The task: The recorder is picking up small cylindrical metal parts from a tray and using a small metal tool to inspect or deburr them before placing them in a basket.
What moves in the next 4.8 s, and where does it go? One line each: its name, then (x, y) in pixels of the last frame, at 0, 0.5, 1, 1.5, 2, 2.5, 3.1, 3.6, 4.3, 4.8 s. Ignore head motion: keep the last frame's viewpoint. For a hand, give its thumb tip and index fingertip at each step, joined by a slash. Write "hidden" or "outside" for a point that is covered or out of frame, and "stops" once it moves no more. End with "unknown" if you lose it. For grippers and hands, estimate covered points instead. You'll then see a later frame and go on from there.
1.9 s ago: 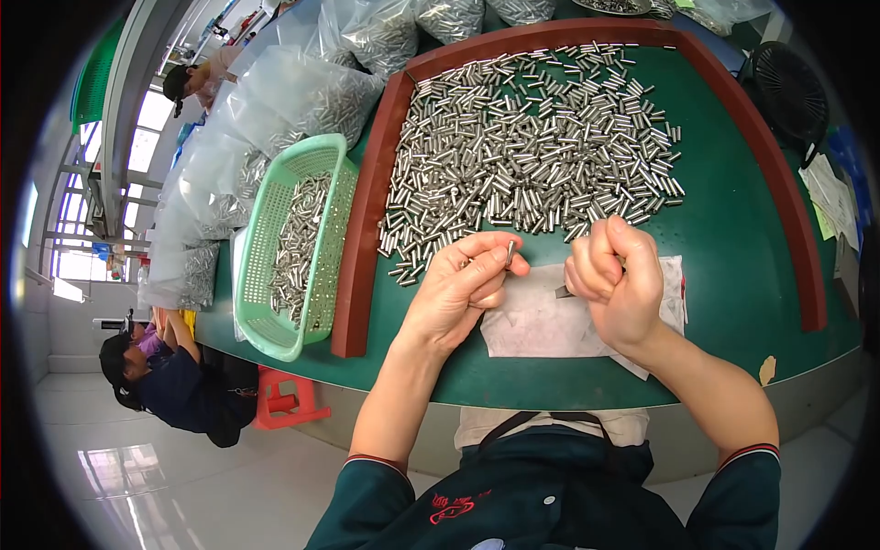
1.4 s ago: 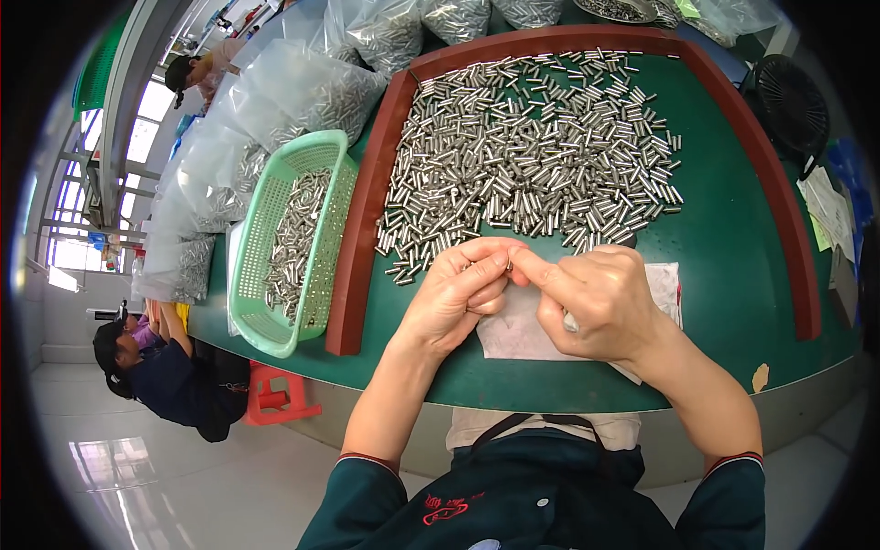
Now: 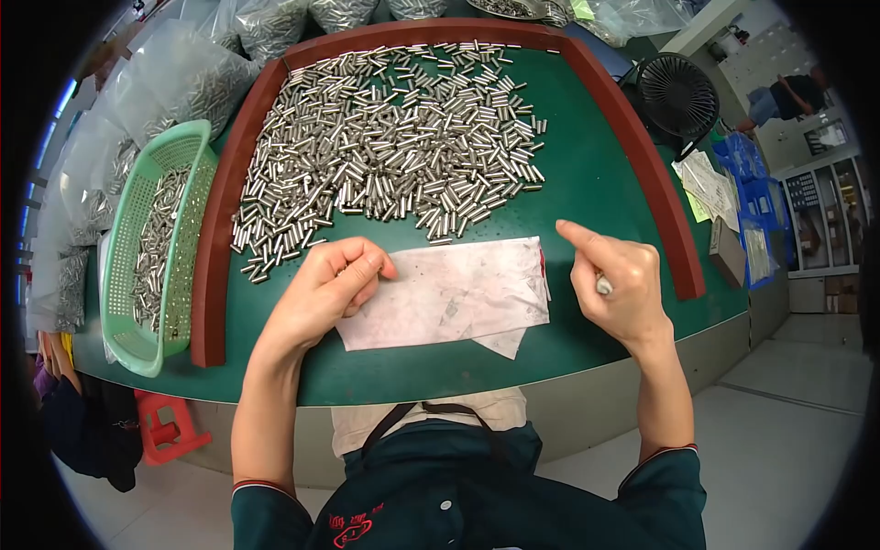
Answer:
flat metal deburring tool: (604, 286) (578, 235) (548, 262) (514, 283) (435, 259) (423, 278) (419, 284) stops
small steel cylinder: hidden hidden hidden hidden (412, 286) (405, 291) (403, 293) (409, 292) (345, 243) (331, 231)
left hand: (374, 252)/(384, 278) (126, 205)/(136, 203) (317, 246)/(307, 236) (330, 241)/(323, 239) (386, 303)/(391, 293) (392, 300)/(387, 297) (393, 300)/(387, 298) (394, 299)/(386, 301) (334, 233)/(355, 233) (316, 218)/(346, 221)
right hand: (582, 258)/(566, 235) (541, 174)/(522, 156) (515, 216)/(496, 200) (475, 239)/(453, 223) (519, 201)/(480, 255) (487, 198)/(485, 263) (477, 198)/(480, 262) (456, 215)/(462, 278) (469, 211)/(476, 272) (470, 208)/(476, 268)

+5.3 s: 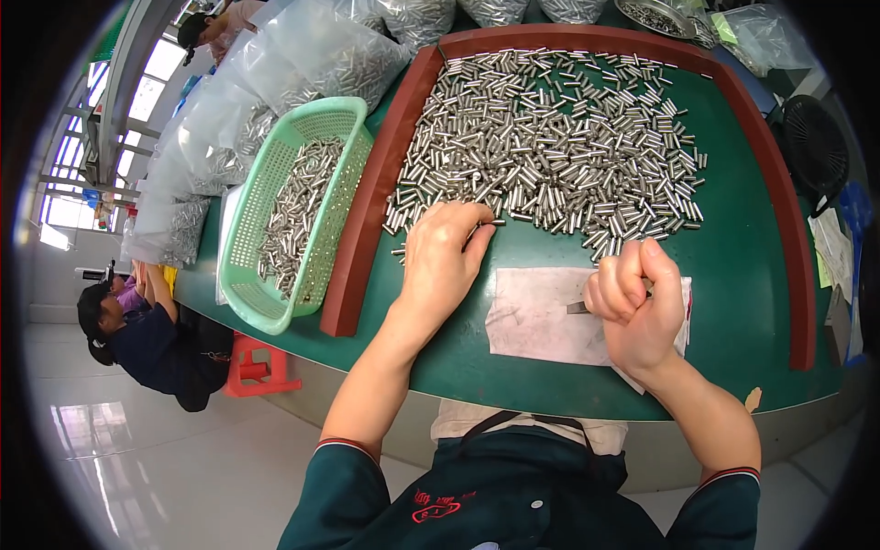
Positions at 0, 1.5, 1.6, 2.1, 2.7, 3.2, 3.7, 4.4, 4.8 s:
flat metal deburring tool: (579, 308) (575, 307) (582, 302) (613, 282) (597, 294) (595, 299) (589, 306) (583, 304) (596, 297)
small steel cylinder: (496, 221) (555, 305) (553, 306) (522, 251) (497, 233) hidden hidden hidden hidden
small steel cylinder: hidden hidden hidden hidden hidden (519, 223) (558, 304) stops
left hand: (484, 229)/(482, 218) (538, 312)/(530, 311) (539, 311)/(528, 311) (511, 254)/(510, 257) (482, 194)/(499, 223) (512, 231)/(506, 224) (540, 311)/(535, 306) stops
right hand: (643, 240)/(639, 302) (633, 260)/(620, 322) (622, 269)/(612, 326) (695, 209)/(684, 265) (672, 219)/(666, 278) (670, 224)/(663, 284) (660, 244)/(646, 305) (649, 241)/(637, 300) (626, 256)/(618, 314)

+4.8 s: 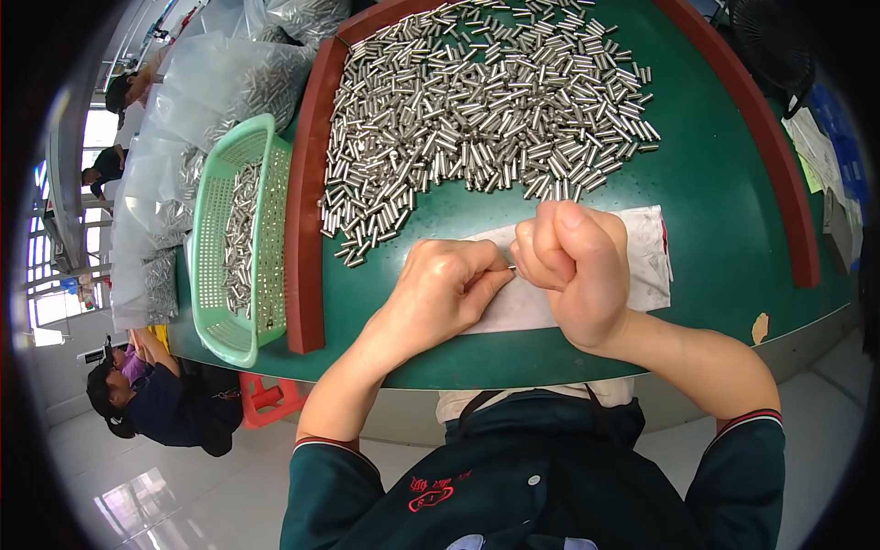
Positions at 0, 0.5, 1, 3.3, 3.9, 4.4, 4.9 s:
flat metal deburring tool: (538, 255) (555, 241) (539, 261) hidden hidden (558, 236) (555, 239)
small steel cylinder: (512, 267) (458, 219) hidden hidden hidden hidden hidden
small steel cylinder: hidden hidden hidden (509, 271) (511, 270) (483, 243) hidden
left hand: (499, 278)/(487, 276) (450, 227)/(457, 215) (440, 182)/(438, 196) (493, 278)/(486, 280) (496, 279)/(488, 279) (469, 248)/(483, 234) (405, 185)/(440, 226)
right hand: (560, 200)/(570, 269) (638, 139)/(640, 209) (612, 157)/(617, 228) unknown

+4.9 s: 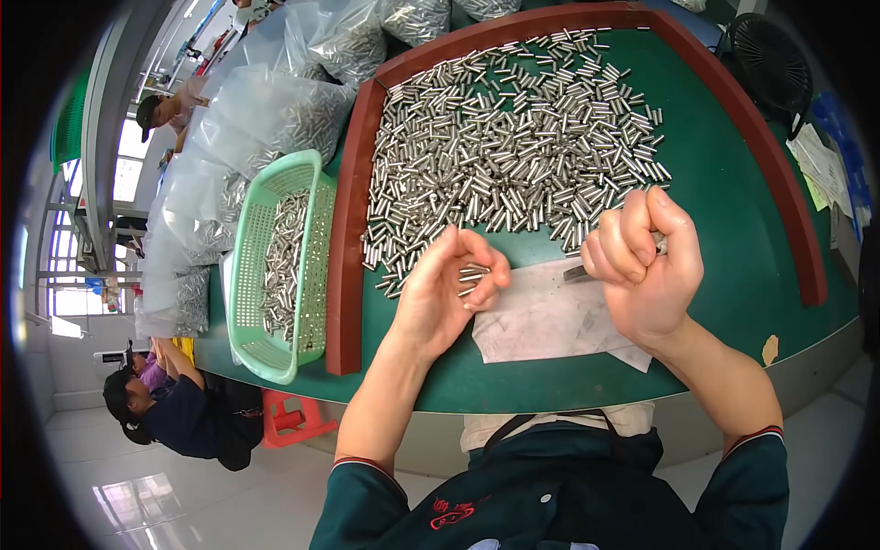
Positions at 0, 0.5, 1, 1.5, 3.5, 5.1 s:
flat metal deburring tool: (576, 275) (572, 279) (562, 297) (554, 298) (566, 294) (564, 302)
small steel cylinder: hidden (522, 225) (542, 304) (541, 304) hidden hidden
left hand: (445, 226)/(476, 263) (514, 234)/(507, 227) (526, 312)/(520, 312) (526, 311)/(518, 311) (497, 232)/(487, 247) (530, 315)/(523, 315)
right hand: (651, 190)/(648, 256) (644, 189)/(644, 257) (617, 216)/(619, 282) (608, 221)/(612, 287) (631, 200)/(632, 264) (612, 217)/(618, 287)

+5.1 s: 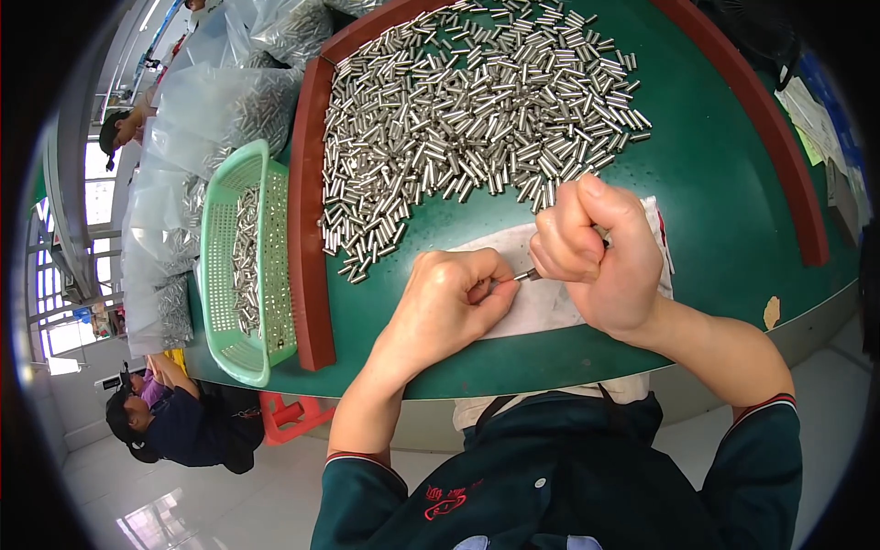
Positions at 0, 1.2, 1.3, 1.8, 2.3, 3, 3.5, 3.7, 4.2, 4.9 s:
flat metal deburring tool: (535, 274) (533, 272) (532, 271) (534, 272) (537, 271) (528, 267) (523, 268) (527, 266) (536, 260) (549, 253)
small steel cylinder: (521, 276) (463, 230) (461, 228) hidden hidden hidden hidden hidden hidden hidden
small steel cylinder: hidden hidden hidden hidden (504, 241) (513, 269) (515, 269) (515, 269) (511, 264) (455, 233)
left hand: (503, 288)/(496, 288) (448, 231)/(465, 221) (446, 230)/(467, 216) (437, 202)/(440, 220) (482, 255)/(475, 252) (498, 279)/(490, 276) (502, 279)/(492, 281) (502, 277)/(490, 281) (500, 271)/(490, 270) (437, 232)/(458, 222)
right hand: (584, 170)/(598, 251) (559, 181)/(585, 245) (558, 183)/(584, 247) (559, 180)/(587, 246) (563, 177)/(589, 242) (578, 165)/(591, 242) (569, 178)/(584, 255) (560, 204)/(577, 267) (549, 183)/(568, 251) (620, 132)/(626, 208)

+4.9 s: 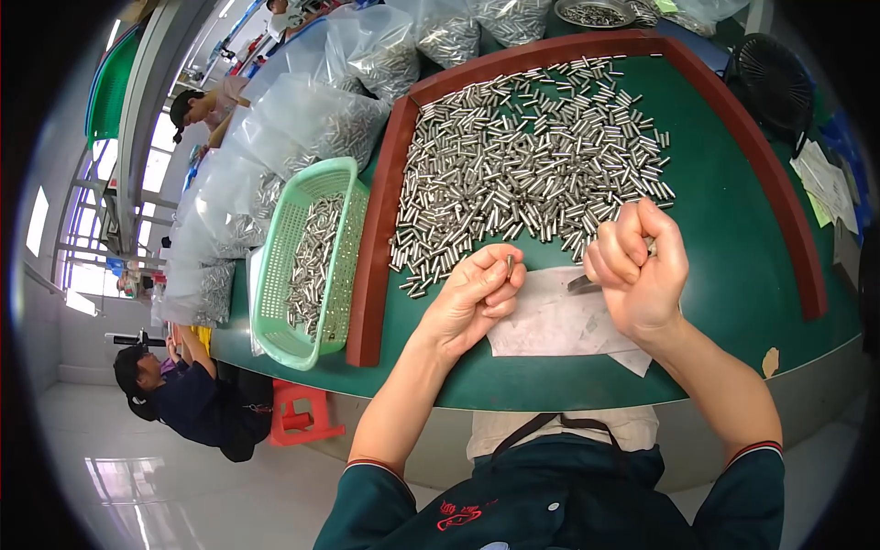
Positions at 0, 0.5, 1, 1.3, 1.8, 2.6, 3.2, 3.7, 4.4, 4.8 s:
flat metal deburring tool: (582, 286) (580, 285) (581, 283) (572, 293) (565, 298) (561, 294) stops
small steel cylinder: hidden hidden (525, 259) (546, 304) (549, 305) (541, 292) (509, 264) hidden hidden hidden
small steel cylinder: hidden hidden hidden hidden hidden hidden hidden hidden (512, 243) (546, 305)
left hand: (496, 261)/(513, 257) (504, 232)/(500, 237) (510, 269)/(506, 267) (533, 311)/(528, 304) (535, 311)/(530, 309) (529, 295)/(523, 297) (498, 260)/(514, 256) (472, 237)/(491, 260) (503, 249)/(498, 247) (530, 309)/(523, 309)
right hand: (642, 198)/(642, 256) (638, 199)/(638, 256) (640, 202)/(639, 260) (620, 217)/(623, 275) (606, 225)/(614, 279) (590, 230)/(605, 280) (599, 227)/(607, 282) (602, 225)/(608, 282) (598, 225)/(607, 281) (608, 231)/(611, 288)

